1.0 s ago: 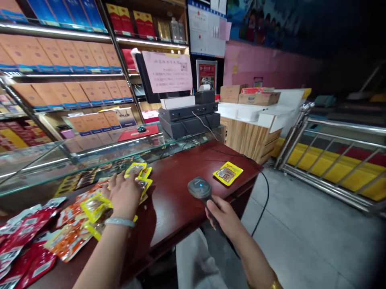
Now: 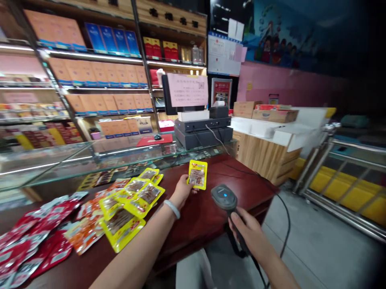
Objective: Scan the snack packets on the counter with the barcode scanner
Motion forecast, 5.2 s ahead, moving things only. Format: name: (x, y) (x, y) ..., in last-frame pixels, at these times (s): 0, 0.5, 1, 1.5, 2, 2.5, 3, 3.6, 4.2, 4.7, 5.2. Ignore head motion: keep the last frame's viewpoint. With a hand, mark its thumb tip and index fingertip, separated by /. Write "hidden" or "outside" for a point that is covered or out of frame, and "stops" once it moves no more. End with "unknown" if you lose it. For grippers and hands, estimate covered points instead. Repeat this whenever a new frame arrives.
black barcode scanner: (229, 208) (190, 204) (194, 209) (182, 192) (189, 191) (187, 194) (173, 196) (167, 167) (172, 192) (176, 192) (173, 195)
yellow snack packet: (197, 175) (178, 176) (191, 176) stops
yellow snack packet: (145, 198) (145, 198) (145, 198) (147, 198) (171, 186) (167, 186) (176, 193) stops
yellow snack packet: (131, 189) (131, 189) (131, 189) (131, 189) (131, 189) (131, 189) (126, 194) (140, 186) (161, 180) (162, 183) (162, 195)
left hand: (197, 181)/(193, 178) (180, 187)/(176, 178) (187, 190)/(182, 177) (150, 202)/(141, 192) (174, 184)/(170, 182) (175, 184)/(171, 181) (154, 181)/(148, 174) (138, 188)/(131, 184) (160, 186)/(157, 180) (163, 187)/(161, 180) (149, 193)/(142, 178)
right hand: (230, 212)/(230, 220) (191, 207)/(194, 217) (194, 211)/(197, 218) (182, 196)/(186, 202) (190, 191)/(191, 201) (187, 195)/(188, 207) (172, 196)/(176, 205) (163, 174)/(168, 175) (170, 197)/(171, 207) (177, 196)/(174, 204) (173, 199)/(172, 206)

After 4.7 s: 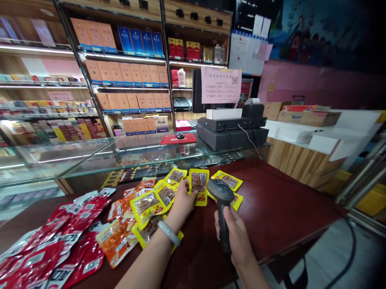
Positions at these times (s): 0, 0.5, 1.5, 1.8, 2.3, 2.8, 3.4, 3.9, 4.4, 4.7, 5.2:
black barcode scanner: (222, 201) (218, 204) (217, 206) (217, 207) (216, 207) (221, 210) stops
yellow snack packet: (198, 186) (204, 202) (204, 202) (204, 202) hidden hidden hidden hidden hidden hidden hidden
yellow snack packet: (167, 194) (167, 194) (167, 194) (178, 201) (180, 180) (191, 180) (208, 200) hidden hidden hidden hidden
yellow snack packet: (182, 216) (182, 216) (182, 216) (182, 216) (182, 216) (182, 216) (192, 211) (194, 194) (200, 190) (205, 193) (205, 193)
orange snack packet: hidden hidden hidden hidden hidden hidden hidden (195, 215) (195, 215) (195, 215) (192, 207)
left hand: (197, 191)/(194, 182) (181, 196)/(173, 178) (172, 196)/(163, 184) (172, 194)/(167, 188) (171, 174)/(169, 178) (183, 177)/(182, 175) (194, 205)/(187, 185) (184, 183)/(186, 185) (191, 183)/(193, 180) (192, 196)/(187, 182) (190, 199)/(183, 188)
right hand: (225, 206)/(219, 216) (220, 209)/(217, 218) (219, 209)/(215, 216) (219, 209)/(216, 217) (221, 210)/(214, 219) (228, 212)/(219, 223) (230, 212)/(218, 217) (227, 214)/(218, 231) (228, 214)/(218, 227) (229, 213)/(218, 219) (229, 213)/(217, 217)

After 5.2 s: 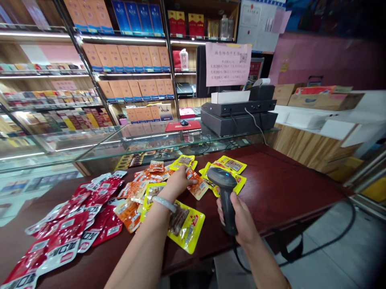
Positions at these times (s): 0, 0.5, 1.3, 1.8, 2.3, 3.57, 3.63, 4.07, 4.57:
black barcode scanner: (224, 189) (223, 188) (219, 189) (221, 188) (239, 188) (250, 185) (251, 183) (233, 180) (238, 176)
yellow snack packet: (153, 195) (153, 195) (153, 195) (180, 194) (233, 193) (239, 161) (240, 159) (244, 162) (244, 162)
yellow snack packet: (183, 162) (183, 162) (183, 162) (183, 162) (183, 162) (183, 162) (183, 162) (185, 159) (203, 164)
left hand: (194, 181)/(188, 171) (151, 168)/(143, 157) (159, 202)/(151, 193) (164, 193)/(159, 191) (198, 176)/(194, 178) (231, 167)/(221, 168) (231, 166)/(221, 165) (188, 163)/(177, 158) (202, 168)/(195, 165)
right hand: (231, 192)/(220, 195) (230, 191)/(220, 201) (228, 190)/(216, 193) (230, 189)/(217, 192) (248, 190)/(239, 203) (258, 186)/(251, 199) (257, 186)/(251, 199) (240, 182)/(235, 196) (244, 176)/(239, 190)

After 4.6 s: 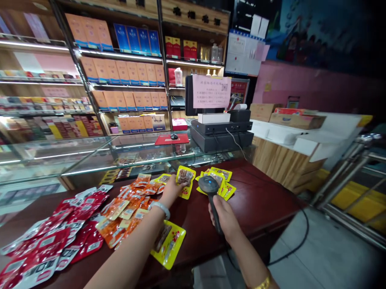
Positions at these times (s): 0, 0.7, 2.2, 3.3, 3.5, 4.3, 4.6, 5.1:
black barcode scanner: (210, 193) (237, 209) (216, 207) (246, 216) (237, 219) (206, 241) (207, 238) (219, 235)
yellow snack packet: (168, 243) (168, 243) (168, 243) (168, 243) (168, 243) (165, 248) (163, 244) (186, 231)
yellow snack packet: (185, 181) (224, 197) (231, 196) stops
yellow snack packet: (165, 179) (165, 179) (194, 193) (239, 191) (245, 198) stops
left hand: (185, 183)/(180, 180) (224, 194)/(227, 188) (195, 195)/(189, 189) (239, 206)/(239, 188) (217, 210)/(210, 188) (170, 250)/(181, 230) (177, 235)/(160, 213) (183, 236)/(182, 227)
right hand: (214, 194)/(212, 205) (241, 213)/(237, 224) (221, 209)/(218, 221) (252, 221)/(246, 230) (241, 225)/(235, 229) (210, 248)/(206, 258) (211, 245)/(207, 249) (223, 240)/(218, 251)

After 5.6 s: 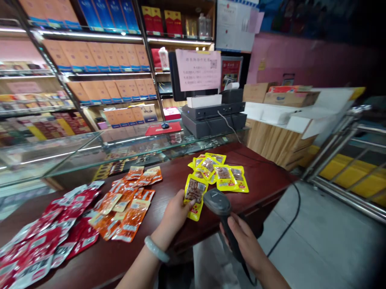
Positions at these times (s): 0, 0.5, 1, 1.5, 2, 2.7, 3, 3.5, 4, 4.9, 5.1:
black barcode scanner: (221, 211) (249, 208) (218, 201) (183, 161) (172, 162) (166, 166) (167, 166) (173, 162) (172, 163) (170, 165) (168, 167)
yellow snack packet: (195, 197) (220, 169) hidden hidden hidden hidden hidden hidden hidden hidden hidden
orange snack packet: hidden hidden hidden (125, 177) (123, 169) (140, 170) (144, 172) (157, 180) stops
orange snack packet: hidden hidden hidden (138, 181) (138, 181) (138, 181) (138, 181) (143, 178) (141, 173) (148, 175) (144, 171)
left hand: (192, 202)/(191, 198) (223, 165)/(222, 161) (182, 173)/(176, 165) (156, 186)/(146, 172) (148, 168)/(137, 168) (154, 172)/(152, 168) (160, 174)/(157, 168) (159, 177)/(157, 165) (153, 175)/(149, 174) (159, 174)/(157, 171) (154, 172)/(151, 169)
right hand: (228, 216)/(222, 224) (254, 214)/(246, 219) (223, 207)/(221, 210) (185, 164)/(189, 172) (173, 162)/(176, 169) (168, 170)/(169, 175) (169, 169)/(171, 175) (174, 164)/(177, 171) (173, 165)/(176, 171) (172, 167)/(177, 174) (171, 168)/(175, 175)

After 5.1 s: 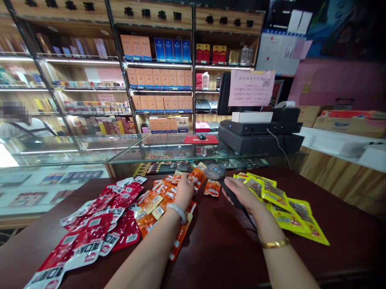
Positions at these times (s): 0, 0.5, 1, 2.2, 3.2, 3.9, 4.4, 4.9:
black barcode scanner: (218, 177) (220, 175) (218, 177) (219, 177) (215, 180) (211, 185) stops
orange snack packet: (197, 176) (205, 180) (212, 185) (212, 185) (212, 185) hidden hidden hidden
orange snack packet: hidden hidden hidden (195, 179) (230, 221) stops
orange snack packet: hidden hidden hidden hidden hidden hidden (175, 187) (186, 192)
left hand: (196, 179)/(192, 176) (201, 183)/(197, 177) (193, 184)/(190, 173) (192, 182)/(191, 180) (185, 173)/(180, 173) (190, 172)/(189, 170) (181, 206)/(182, 200) (180, 177)/(177, 180)
right hand: (224, 179)/(225, 188) (226, 177)/(227, 186) (222, 179)/(222, 187) (224, 179)/(224, 188) (221, 182)/(223, 193) (217, 189)/(215, 195) stops

